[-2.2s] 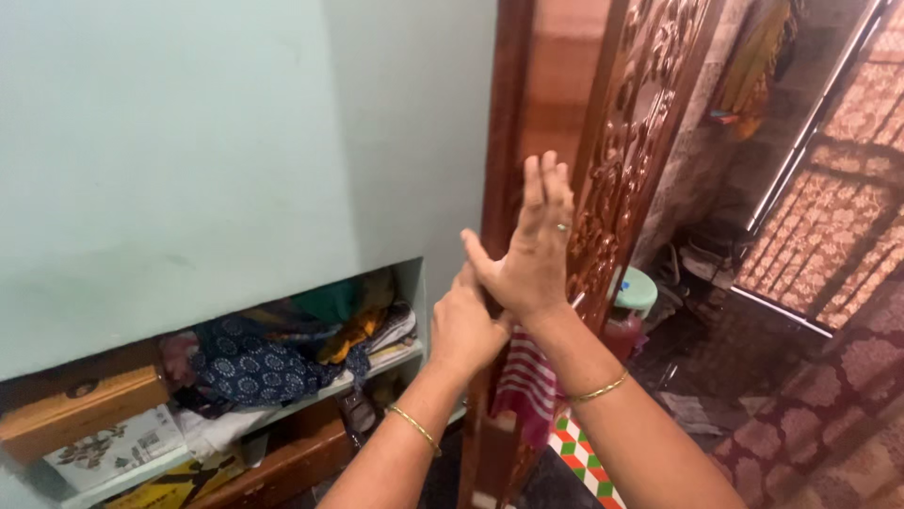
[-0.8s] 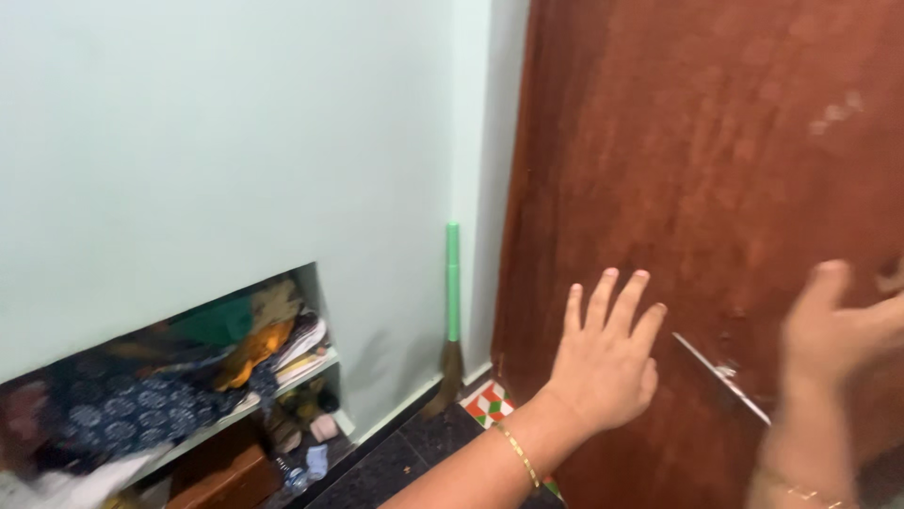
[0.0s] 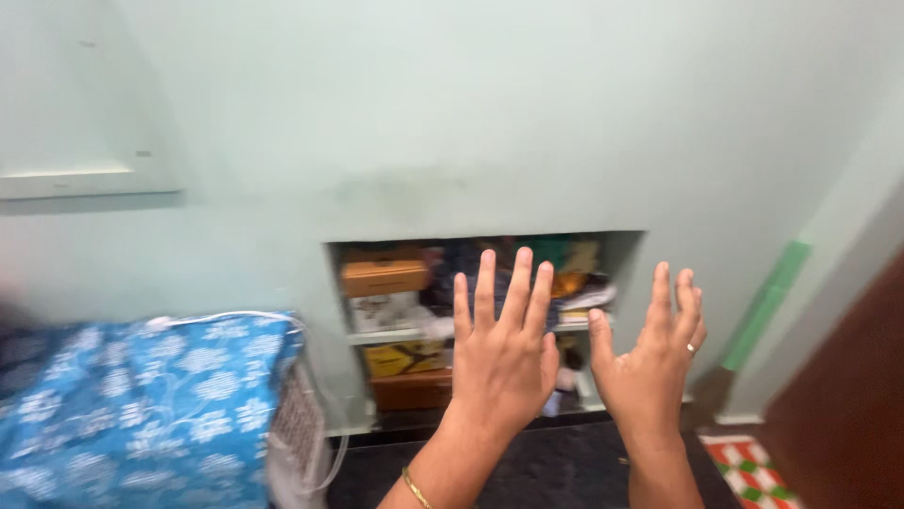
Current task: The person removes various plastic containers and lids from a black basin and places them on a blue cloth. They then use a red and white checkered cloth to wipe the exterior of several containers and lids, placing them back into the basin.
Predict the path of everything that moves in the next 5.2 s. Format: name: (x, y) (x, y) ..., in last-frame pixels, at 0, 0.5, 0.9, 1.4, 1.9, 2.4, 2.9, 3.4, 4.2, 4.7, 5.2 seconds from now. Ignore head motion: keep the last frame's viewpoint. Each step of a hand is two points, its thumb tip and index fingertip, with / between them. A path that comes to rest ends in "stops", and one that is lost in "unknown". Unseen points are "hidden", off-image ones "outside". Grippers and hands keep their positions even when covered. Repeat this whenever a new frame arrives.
pink lidded container: hidden outside outside outside outside outside outside outside (97, 302) (118, 306) (118, 306)
white charger with cable: (160, 324) (160, 324) (160, 324) (160, 324) (160, 324) (160, 324) (160, 324) (160, 324) (193, 319) (212, 316) (288, 303)
left hand: (547, 340)/(544, 265) (188, 402)/(176, 343) outside outside outside outside outside outside (71, 327)/(78, 304) (143, 323)/(152, 303) (173, 328)/(187, 310)
right hand: (594, 316)/(665, 266) (259, 374)/(299, 307) (60, 378)/(105, 309) outside outside outside outside outside (120, 324)/(123, 308) (213, 323)/(219, 315) (277, 314)/(296, 290)

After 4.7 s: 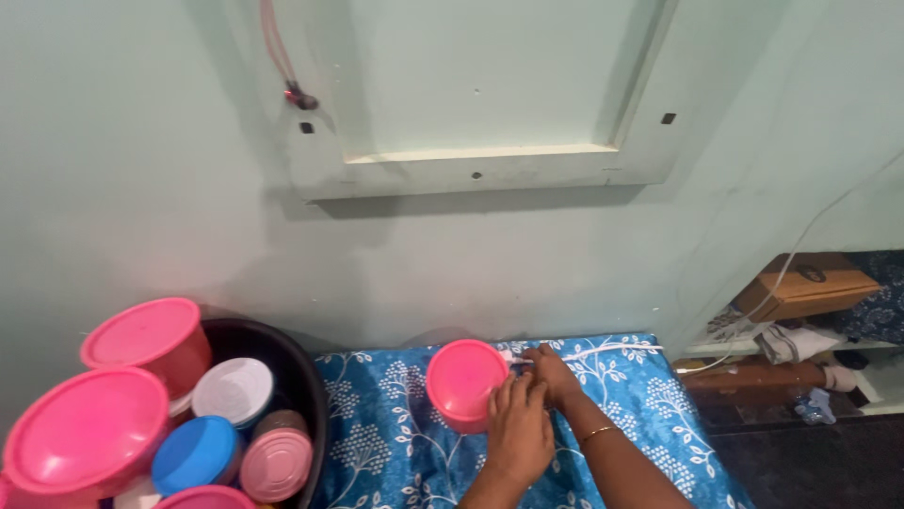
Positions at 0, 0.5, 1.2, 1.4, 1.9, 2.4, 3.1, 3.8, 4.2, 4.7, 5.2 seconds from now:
pink lidded container: (88, 436) (88, 436) (88, 436) (88, 436) (88, 436) (115, 409) (378, 331) (620, 355) (620, 361) (622, 353) (622, 353)
pink lidded container: (206, 500) (206, 500) (206, 500) (206, 500) (206, 500) (206, 500) (206, 500) (206, 500) (206, 500) (206, 500) outside
white charger with cable: (510, 358) (618, 342) (575, 330) (562, 326) stops
left hand: (546, 417)/(539, 380) (593, 425)/(592, 390) (550, 406)/(546, 369) (506, 394)/(498, 352) (271, 432)/(245, 380) (86, 446)/(24, 421) (356, 375)/(330, 338) (597, 389)/(591, 360) (552, 371)/(545, 337) (343, 408)/(322, 383) (162, 498)/(158, 503)
right hand: (528, 372)/(527, 359) (612, 359)/(633, 325) (542, 334)/(543, 312) (501, 322)/(500, 304) (284, 394)/(282, 363) (193, 378)/(210, 363) (444, 324)/(444, 306) (658, 363)/(649, 343) (596, 336)/(603, 319) (360, 385)/(360, 359) (231, 444)/(240, 427)

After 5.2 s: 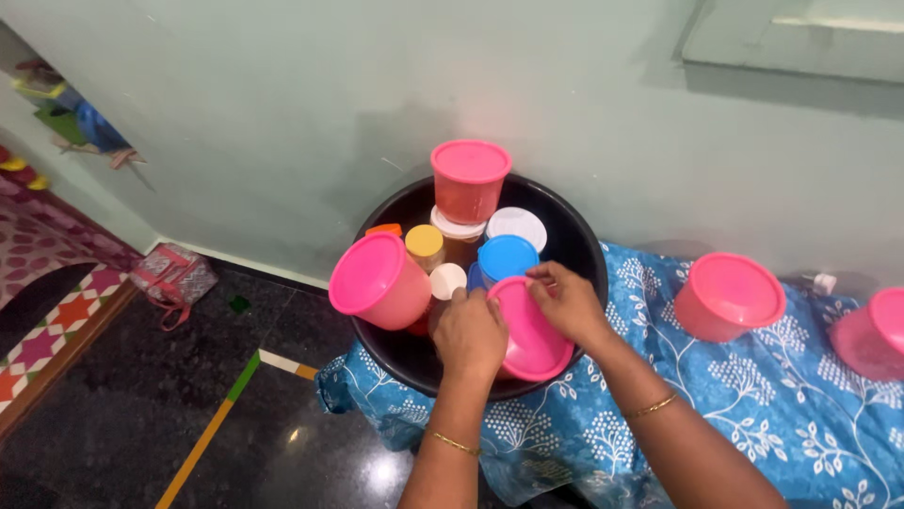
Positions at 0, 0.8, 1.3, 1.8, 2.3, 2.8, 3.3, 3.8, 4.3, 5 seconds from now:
pink lidded container: (729, 297) (729, 297) (715, 281) (719, 274) (730, 272) (724, 263) stops
pink lidded container: (876, 335) (876, 335) (876, 335) (889, 347) outside stops
pink lidded container: (527, 329) (846, 292) (804, 286) (814, 299) stops
pink lidded container: (469, 180) (469, 180) (469, 180) (469, 180) (469, 180) (469, 180) (469, 180) (509, 166) (856, 239) outside
left hand: (496, 299)/(483, 304) (761, 307)/(761, 273) (778, 361)/(732, 312) (822, 363)/(758, 297) (808, 371)/(795, 322) (730, 308)/(740, 275) (513, 213)/(492, 174) (515, 197)/(499, 170) (823, 273)/(825, 226) (826, 286)/(827, 242)
right hand: (530, 281)/(532, 272) (901, 306)/(894, 290) (824, 303)/(848, 302) (895, 370)/outside (902, 360)/(884, 362) (757, 281)/(779, 277) (520, 208)/(538, 175) (524, 199)/(536, 183) (843, 268)/(879, 254) (826, 261)/outside

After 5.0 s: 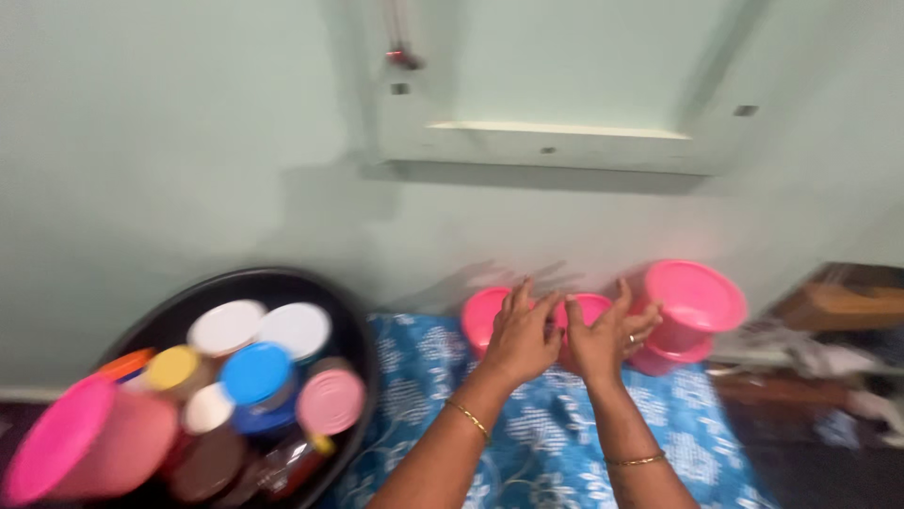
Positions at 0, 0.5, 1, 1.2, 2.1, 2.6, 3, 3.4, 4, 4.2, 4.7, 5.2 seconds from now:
pink lidded container: (92, 444) (92, 444) (127, 393) (195, 325) (615, 302) stops
teal container with white lid: (295, 331) (295, 331) (295, 331) (295, 331) (295, 331) (295, 331) (322, 323) (317, 290) (516, 295) (535, 294) (530, 285) (530, 285)
orange container with white lid: (227, 331) (227, 331) (227, 331) (227, 331) (227, 331) (227, 331) (238, 319) (263, 323) (325, 277) (418, 270) (453, 311) (448, 311)
left hand: (558, 333)/(553, 291) (222, 373)/(188, 325) (79, 417)/(67, 398) (158, 360)/(106, 321) (558, 348)/(548, 296) (347, 319)/(319, 275) (234, 337)/(200, 309) (274, 342)/(237, 305) (347, 275)/(309, 249) (438, 285)/(397, 239) (461, 333)/(435, 286) (315, 372)/(295, 319)
right hand: (567, 302)/(625, 282) (249, 346)/(272, 297) (129, 402)/(145, 370) (213, 347)/(227, 322) (583, 326)/(625, 312) (363, 317)/(373, 289) (339, 324)/(362, 315) (352, 283)/(364, 284) (543, 300)/(563, 299) (561, 308)/(577, 312) (493, 327)/(490, 329) (351, 404)/(342, 348)

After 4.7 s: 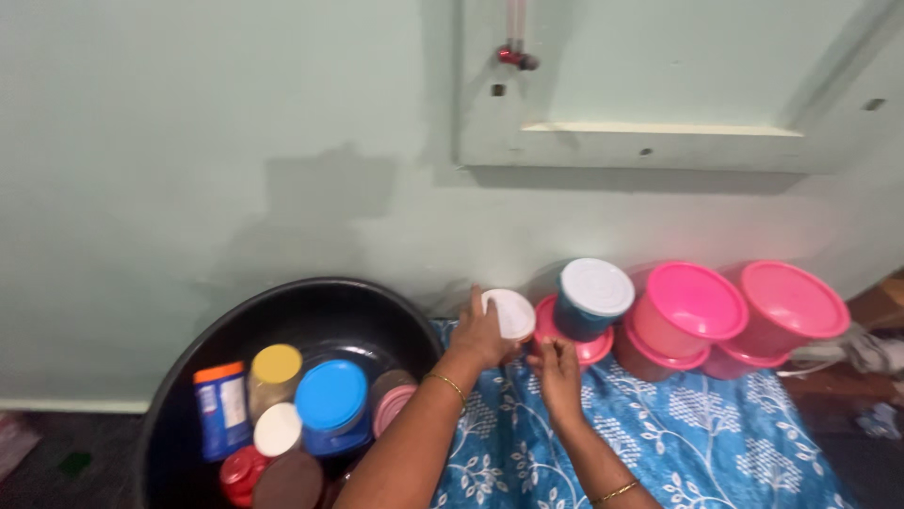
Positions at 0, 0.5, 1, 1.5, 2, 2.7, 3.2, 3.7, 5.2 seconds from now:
small container with round blue lid: (332, 397) (341, 399) (338, 358) (570, 373) (636, 386) stops
jar with light pink lid: (394, 404) (399, 416) (399, 398) (636, 377) (711, 391) stops
square blue container: (336, 437) (336, 437) (336, 437) (336, 437) (336, 437) (336, 437) (344, 412) (378, 361) (600, 384)
left hand: (517, 348)/(486, 297) (373, 394)/(347, 336) (367, 389)/(332, 317) (584, 412)/(564, 329) (648, 423)/(645, 364) (446, 403)/(432, 341) (329, 426)/(300, 365) (359, 377)/(328, 339) (355, 377)/(324, 344)
right hand: (548, 340)/(542, 342) (409, 425)/(395, 365) (414, 368)/(420, 356) (670, 371)/(665, 368) (724, 417)/(741, 404) (445, 383)/(452, 351) (376, 392)/(397, 374) (422, 354)/(434, 340) (379, 386)/(386, 357)

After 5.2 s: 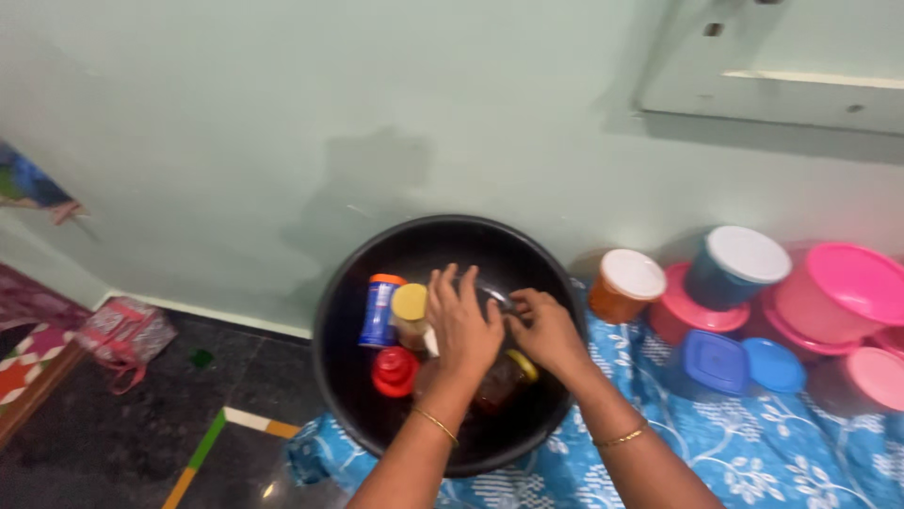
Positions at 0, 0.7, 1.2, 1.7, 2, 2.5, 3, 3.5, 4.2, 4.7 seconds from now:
yellow-lidded jar of beige powder: (411, 312) (421, 303) (623, 290) (634, 319) (640, 315) (625, 325) stops
small white jar: (431, 341) (492, 302) (664, 337) (651, 339) (657, 334) (659, 341) stops
blue bottle with orange cap: (381, 310) (381, 310) (381, 310) (381, 310) (381, 310) (381, 310) (411, 311) (510, 274) outside (885, 408)
left hand: (493, 304)/(471, 268) (445, 316)/(422, 273) (643, 309)/(622, 251) (644, 333)/(643, 295) (642, 327)/(640, 289) (453, 300)/(430, 269) (407, 301)/(408, 315) (525, 280)/(488, 277) (834, 414)/(838, 384) (796, 407)/(809, 371)
right hand: (509, 320)/(516, 295) (489, 323)/(510, 279) (652, 353)/(679, 310) (648, 358)/(658, 318) (646, 338)/(661, 303) (468, 316)/(482, 283) (400, 318)/(434, 291) (498, 304)/(527, 279) (838, 409)/outside (824, 400)/(887, 382)

